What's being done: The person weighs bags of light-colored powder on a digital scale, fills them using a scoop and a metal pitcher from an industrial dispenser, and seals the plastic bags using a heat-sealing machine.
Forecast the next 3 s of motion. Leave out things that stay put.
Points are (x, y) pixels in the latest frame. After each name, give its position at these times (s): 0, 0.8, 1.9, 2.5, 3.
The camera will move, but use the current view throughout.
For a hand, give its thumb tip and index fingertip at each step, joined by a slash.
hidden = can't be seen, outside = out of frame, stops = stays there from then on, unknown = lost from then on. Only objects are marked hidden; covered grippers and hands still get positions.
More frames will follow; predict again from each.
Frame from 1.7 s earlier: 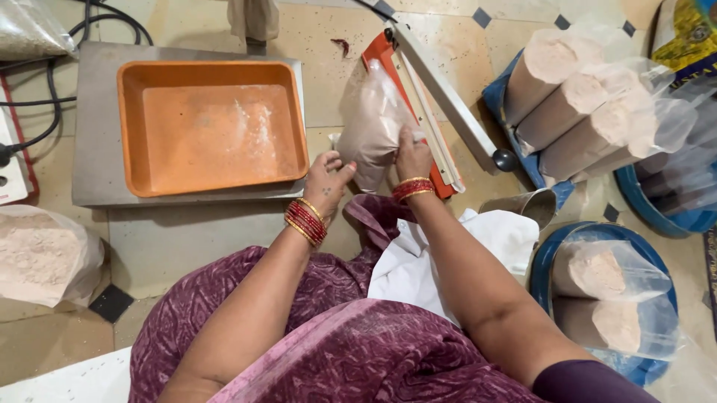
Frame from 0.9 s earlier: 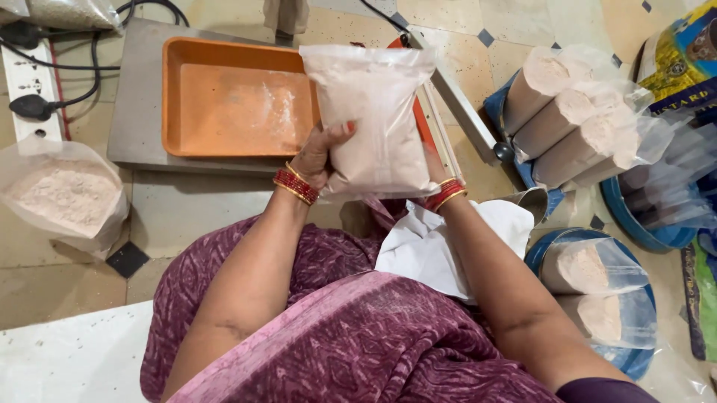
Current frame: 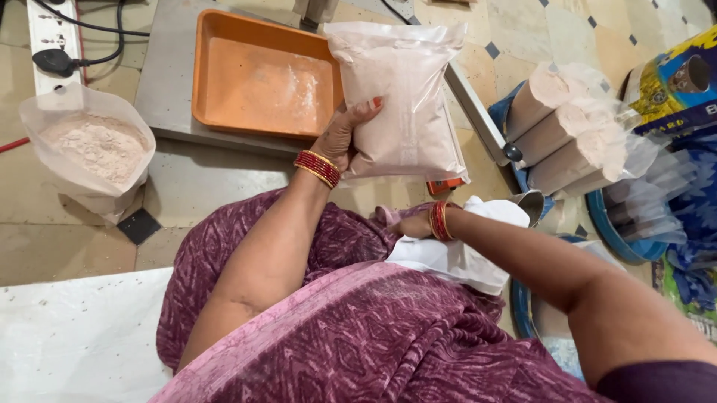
plastic bag of pale powder: (398, 103) (402, 115) (386, 141) (384, 147) (353, 132)
left hand: (375, 108)/(373, 88) (384, 121)/(382, 99) (382, 141)/(374, 122) (379, 138)/(372, 130) (336, 128)/(323, 105)
right hand: (395, 235)/(392, 235) (433, 159)/(420, 144) (404, 138)/(400, 124) (424, 120)/(399, 129) (422, 117)/(377, 138)

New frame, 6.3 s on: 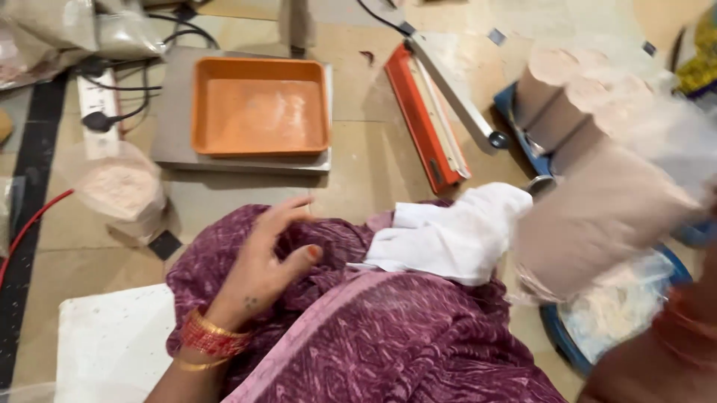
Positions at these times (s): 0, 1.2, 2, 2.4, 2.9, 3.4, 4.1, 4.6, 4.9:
plastic bag of pale powder: (605, 218) (309, 70) stops
metal pitcher: (541, 187) (541, 187) (578, 173) (663, 125) outside (251, 15) (315, 18) (323, 24) (459, 29)
left hand: (320, 252)/(314, 218) (230, 267)/(200, 244) (210, 263)/(183, 245) (264, 128)/(256, 100) (265, 76)/(258, 56) (247, 66)/(249, 48) (247, 61)/(254, 46) stops
right hand: (688, 178)/(671, 197) (589, 214)/(619, 209) (515, 206)/(536, 203) (612, 154)/(621, 160) (341, 26)/(363, 33) (332, 48)/(345, 54) (415, 45)/(422, 52) (415, 43)/(421, 51) (556, 42)/(553, 53)

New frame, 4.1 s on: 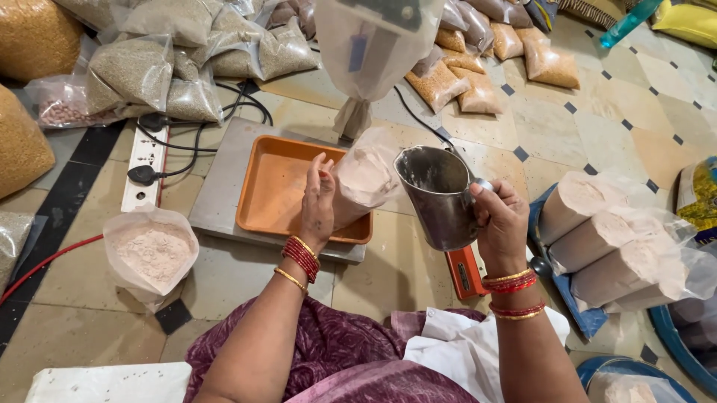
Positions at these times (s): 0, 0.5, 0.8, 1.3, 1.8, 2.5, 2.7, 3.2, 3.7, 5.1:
plastic bag of pale powder: (363, 179) (363, 179) (363, 179) (363, 179) (363, 179) (374, 166) (376, 167) (454, 274) (434, 281) (412, 288)
metal pitcher: (439, 197) (441, 196) (539, 204) (578, 313) (557, 319) (576, 333) stops
left hand: (323, 175)/(321, 152) (323, 172)/(323, 152) (319, 171)/(318, 151) (310, 239)/(270, 203) (241, 337)/(220, 313) (389, 187)/(372, 194) (391, 166)/(374, 171) (457, 244)/(435, 243) (396, 268)/(396, 269) (395, 275)/(397, 275)
right hand: (477, 187)/(482, 193) (479, 187)/(483, 193) (603, 207)/(600, 217) (605, 318)/(605, 322) (563, 336)/(554, 329) (501, 384)/(481, 372) (519, 366)/(510, 352) (522, 285)/(533, 238) (479, 288)/(474, 288) (421, 260)/(419, 265)

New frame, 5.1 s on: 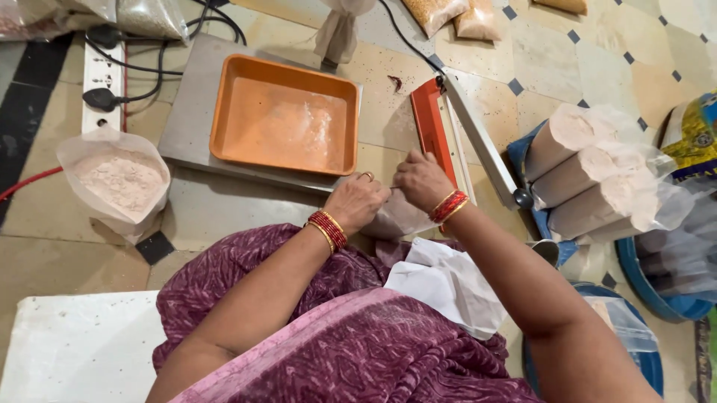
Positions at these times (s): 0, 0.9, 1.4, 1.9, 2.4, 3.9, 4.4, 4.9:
plastic bag of pale powder: (392, 213) (406, 209) (395, 209) (404, 213) (414, 217) (398, 224) (390, 219) (427, 196)
left hand: (376, 198)/(377, 199) (378, 194)/(379, 195) (377, 195)/(377, 196) (380, 196)/(374, 197) (393, 207)/(393, 181) (386, 174)/(378, 191) (388, 172)/(382, 185) (423, 257)/(425, 246)
right hand: (403, 185)/(402, 190) (478, 306)/(492, 272) (383, 207)/(387, 199) (455, 238)/(450, 232) (492, 310)/(499, 280) (426, 240)/(439, 212) (409, 215)/(414, 216) (467, 187)/(467, 193)

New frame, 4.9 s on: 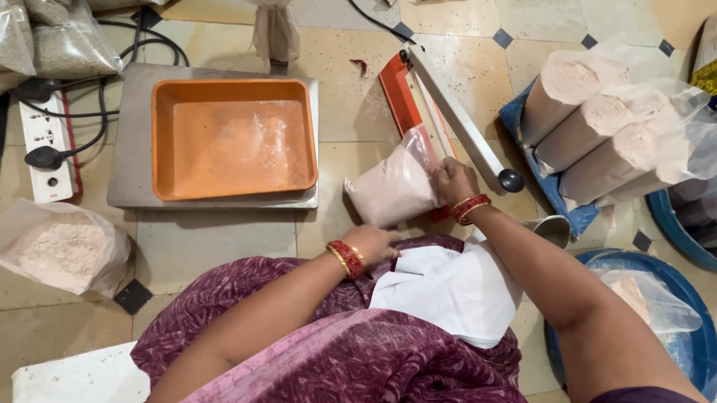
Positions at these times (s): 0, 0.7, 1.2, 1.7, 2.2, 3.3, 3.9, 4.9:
plastic bag of pale powder: (394, 185) (398, 164) (396, 161) (395, 162) (392, 163) (388, 168) (388, 164) (379, 168)
orange heat sealer with grey lever: (431, 118) (431, 118) (431, 118) (424, 134) (421, 135) (422, 135) (423, 126) (423, 126)
left hand: (398, 253)/(400, 239) (390, 229)/(384, 202) (386, 230)/(383, 200) (388, 231)/(384, 200) (388, 231)/(383, 201) (348, 226)/(341, 208) (350, 219)/(341, 203) (352, 219)/(344, 200)
right hand: (435, 168)/(438, 173) (438, 149)/(443, 159) (443, 154)/(449, 165) (485, 153)/(481, 157) (465, 157)/(470, 166) (462, 155)/(469, 158) (427, 153)/(446, 145) (390, 134)/(421, 123)

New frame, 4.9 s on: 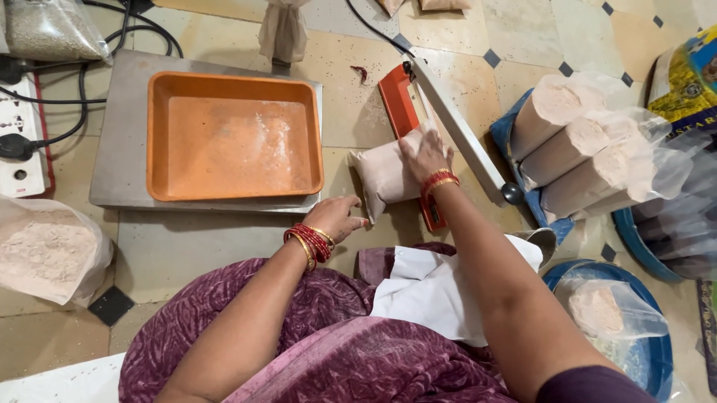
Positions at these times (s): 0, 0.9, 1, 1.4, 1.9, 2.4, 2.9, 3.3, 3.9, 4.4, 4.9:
plastic bag of pale powder: (391, 172) (396, 162) (394, 161) (390, 187) (366, 216) (365, 215) (369, 219) (385, 217) outside hidden hidden
left hand: (367, 223)/(357, 203) (368, 220)/(359, 200) (369, 219)/(359, 200) (366, 185)/(343, 158) (355, 180)/(351, 156) (354, 175)/(354, 165) (346, 166)/(355, 168) (383, 249)/(372, 200) outside (251, 265)/(240, 241) (194, 271)/(177, 241)
right hand: (403, 140)/(430, 131) (439, 165)/(428, 179) (431, 160)/(425, 172) (420, 162)/(419, 192) (384, 221)/(384, 172) (390, 194)/(382, 181) (424, 175)/(394, 180) (430, 170)/(406, 169) (441, 185)/(404, 192) (380, 282)/(376, 263) (521, 274)/(523, 263)

